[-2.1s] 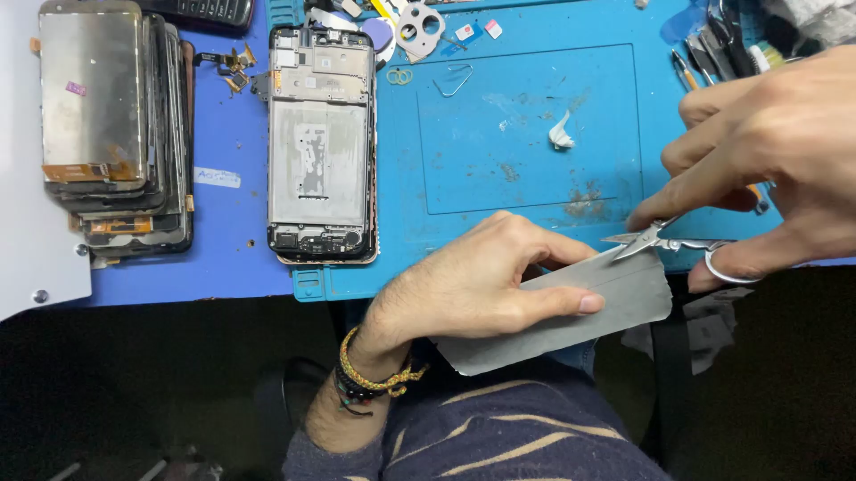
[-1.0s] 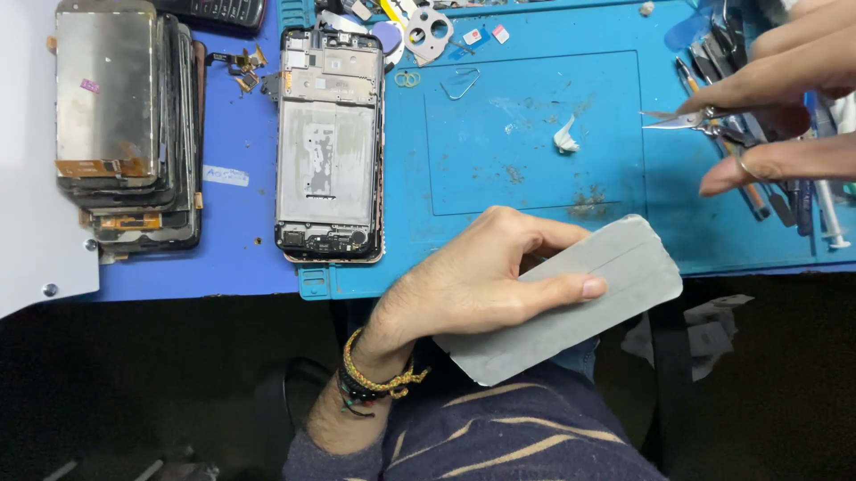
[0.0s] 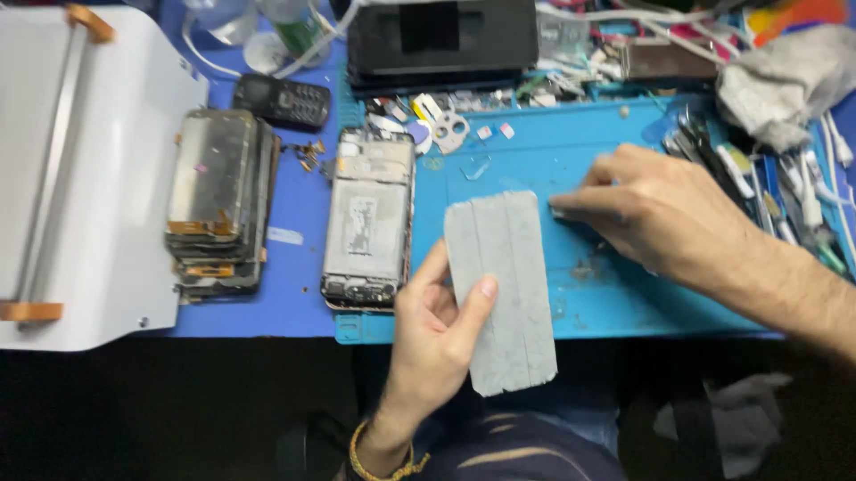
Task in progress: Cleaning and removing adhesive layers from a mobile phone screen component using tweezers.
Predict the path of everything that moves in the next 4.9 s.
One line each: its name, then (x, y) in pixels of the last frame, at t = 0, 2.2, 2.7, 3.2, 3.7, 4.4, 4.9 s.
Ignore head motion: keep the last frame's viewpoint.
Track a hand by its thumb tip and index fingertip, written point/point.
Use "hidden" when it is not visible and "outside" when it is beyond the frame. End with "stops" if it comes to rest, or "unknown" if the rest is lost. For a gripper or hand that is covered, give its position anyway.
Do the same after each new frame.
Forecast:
phone screen covered in grey-white tape: (502, 293) hidden hidden (499, 302) (524, 306) (513, 316) (507, 314)
small silver scissors: hidden (646, 243) (646, 243) (646, 243) (646, 243) (624, 250) (681, 218)
right hand: (588, 227)/(562, 206) (779, 414)/(817, 425) (795, 426)/(813, 438) (783, 434)/(791, 447) (791, 463)/(773, 440) (645, 268)/(635, 236) (583, 160)/(580, 133)

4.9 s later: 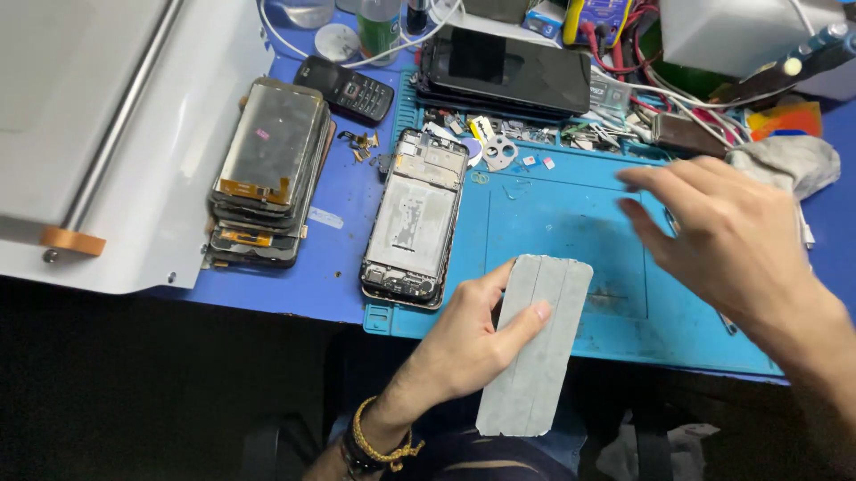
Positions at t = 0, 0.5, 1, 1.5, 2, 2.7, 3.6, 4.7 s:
phone screen covered in grey-white tape: (535, 345) (538, 348) (537, 345) (544, 351) (544, 344) (581, 288) (589, 308) (572, 305)
small silver scissors: (698, 279) (771, 255) stops
flat metal pry tool with holes: (499, 152) (505, 140) (524, 153) (531, 154) (573, 149) (744, 264) (745, 303) (737, 315)
left hand: (545, 308)/(554, 280) (550, 311)/(555, 285) (548, 314)/(553, 285) (559, 321)/(564, 291) (558, 313)/(562, 277) (569, 312)/(525, 247) (598, 352)/(627, 251) (640, 405)/(639, 318)
right hand: (622, 208)/(624, 182) (496, 163)/(494, 130) (565, 129)/(566, 106) (532, 173)/(526, 140) (545, 172)/(562, 134) (745, 260)/(758, 251) (730, 301)/(740, 289) (709, 313)/(742, 274)

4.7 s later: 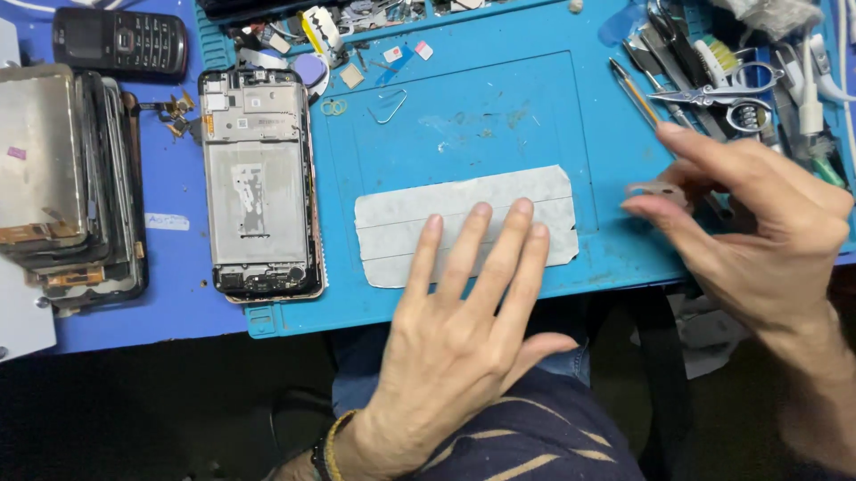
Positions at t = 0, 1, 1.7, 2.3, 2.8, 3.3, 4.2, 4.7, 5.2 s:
flat metal pry tool with holes: (658, 195) (613, 177) (544, 219) (550, 248) (548, 241) (545, 201) (550, 196) (539, 235) (532, 185)
left hand: (554, 328)/(536, 230) (516, 259)/(525, 226) (511, 259)/(514, 237) (516, 258)/(517, 233) (514, 258)/(516, 240) (514, 255)/(513, 245) (509, 258)/(504, 261) (507, 255)/(504, 260) (509, 257)/(503, 267)
right hand: (632, 196)/(664, 137) (647, 219)/(619, 180) (584, 249)/(560, 224) (581, 275)/(554, 238) (590, 258)/(563, 231) (570, 237)/(542, 213) (571, 237)/(546, 212) (572, 246)/(551, 221) (561, 231)/(535, 198)

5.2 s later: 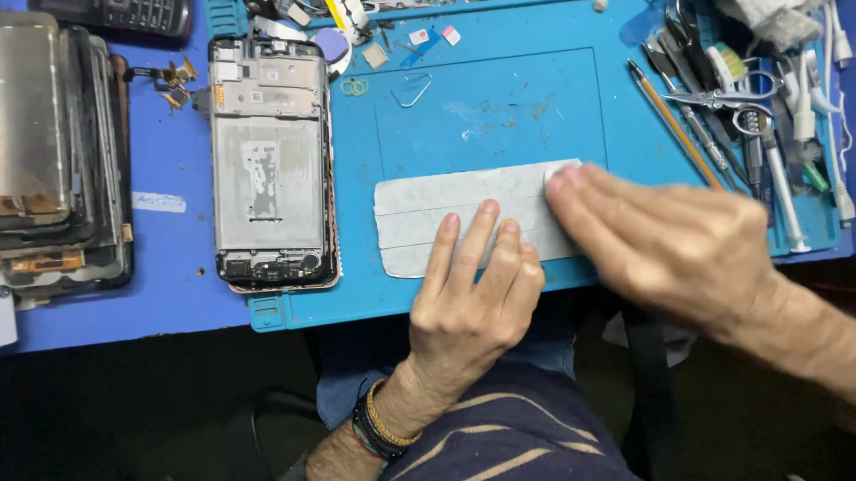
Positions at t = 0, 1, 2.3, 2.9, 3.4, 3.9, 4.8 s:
flat metal pry tool with holes: (558, 176) (510, 248) (473, 256) (458, 254) (464, 180) (430, 256) (431, 180)
left hand: (523, 249)/(516, 259) (499, 310)/(510, 276) (490, 319)/(503, 295) stops
right hand: (581, 225)/(557, 191) (548, 257)/(522, 233) (510, 260)/(480, 238) (499, 265)/(463, 238) (494, 243)/(464, 218) (476, 267)/(436, 244) (468, 249)/(433, 224)

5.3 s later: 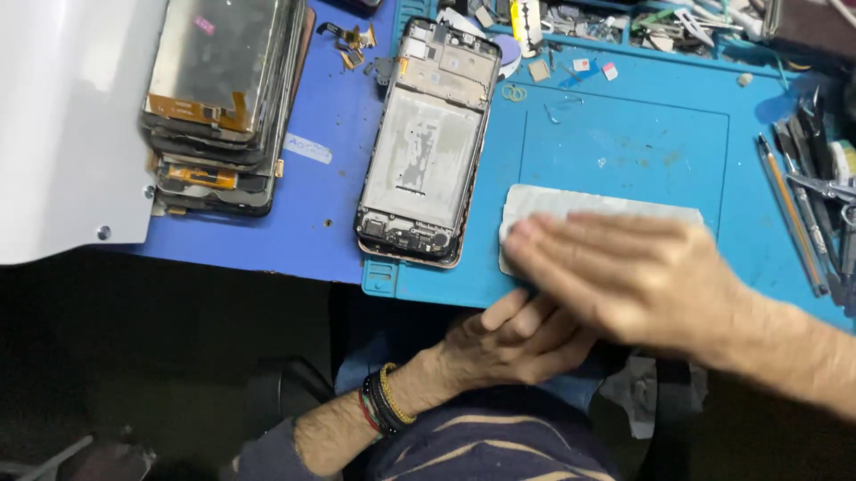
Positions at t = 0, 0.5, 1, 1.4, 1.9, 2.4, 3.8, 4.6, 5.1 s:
flat metal pry tool with holes: (515, 234) (515, 198) (588, 226) (583, 227) (581, 210) (612, 220) (532, 229) (551, 239) (566, 254)
right hand: (559, 247)/(530, 219) (550, 240)/(517, 206) (640, 266)/(586, 234) (643, 277)/(587, 225) (633, 264)/(593, 218) (668, 240)/(620, 210) (590, 250)/(542, 221) (594, 272)/(552, 244) (625, 282)/(576, 254)

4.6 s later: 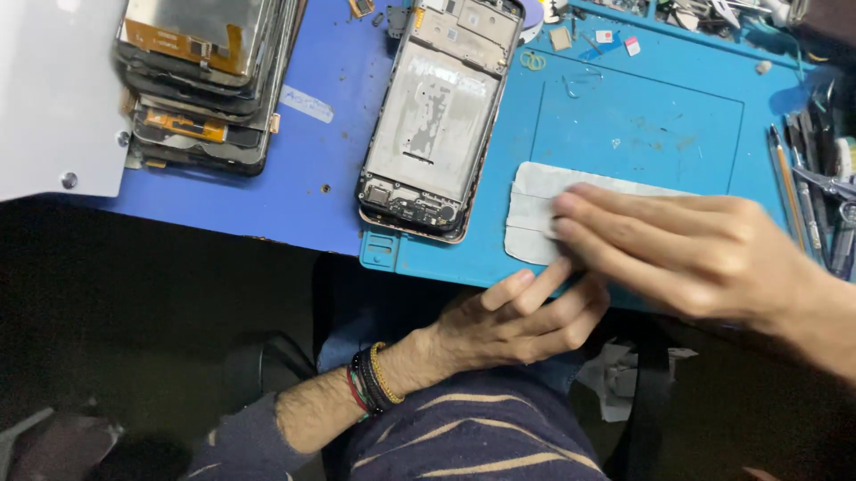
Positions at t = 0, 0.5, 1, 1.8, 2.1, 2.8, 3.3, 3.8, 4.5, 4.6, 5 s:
flat metal pry tool with holes: (562, 219) (575, 236) (573, 242) (597, 239) (601, 237) (673, 251) (578, 247) (681, 265) (720, 270) (662, 258) (631, 250)
left hand: (572, 320)/(593, 302) (573, 321)/(594, 303) (570, 322)/(591, 305) (577, 328)/(595, 307) (575, 324)/(598, 309) (579, 317)/(603, 308) (574, 323)/(598, 309) (583, 320)/(605, 312) stops
right hand: (604, 255)/(563, 225) (634, 268)/(587, 237) (622, 272)/(577, 241) (650, 273)/(611, 241) (657, 272)/(614, 235) (716, 285)/(683, 247) (639, 276)/(609, 245) (725, 301)/(692, 258) (752, 301)/(722, 263) (711, 290)/(685, 255) (688, 282)/(665, 249)

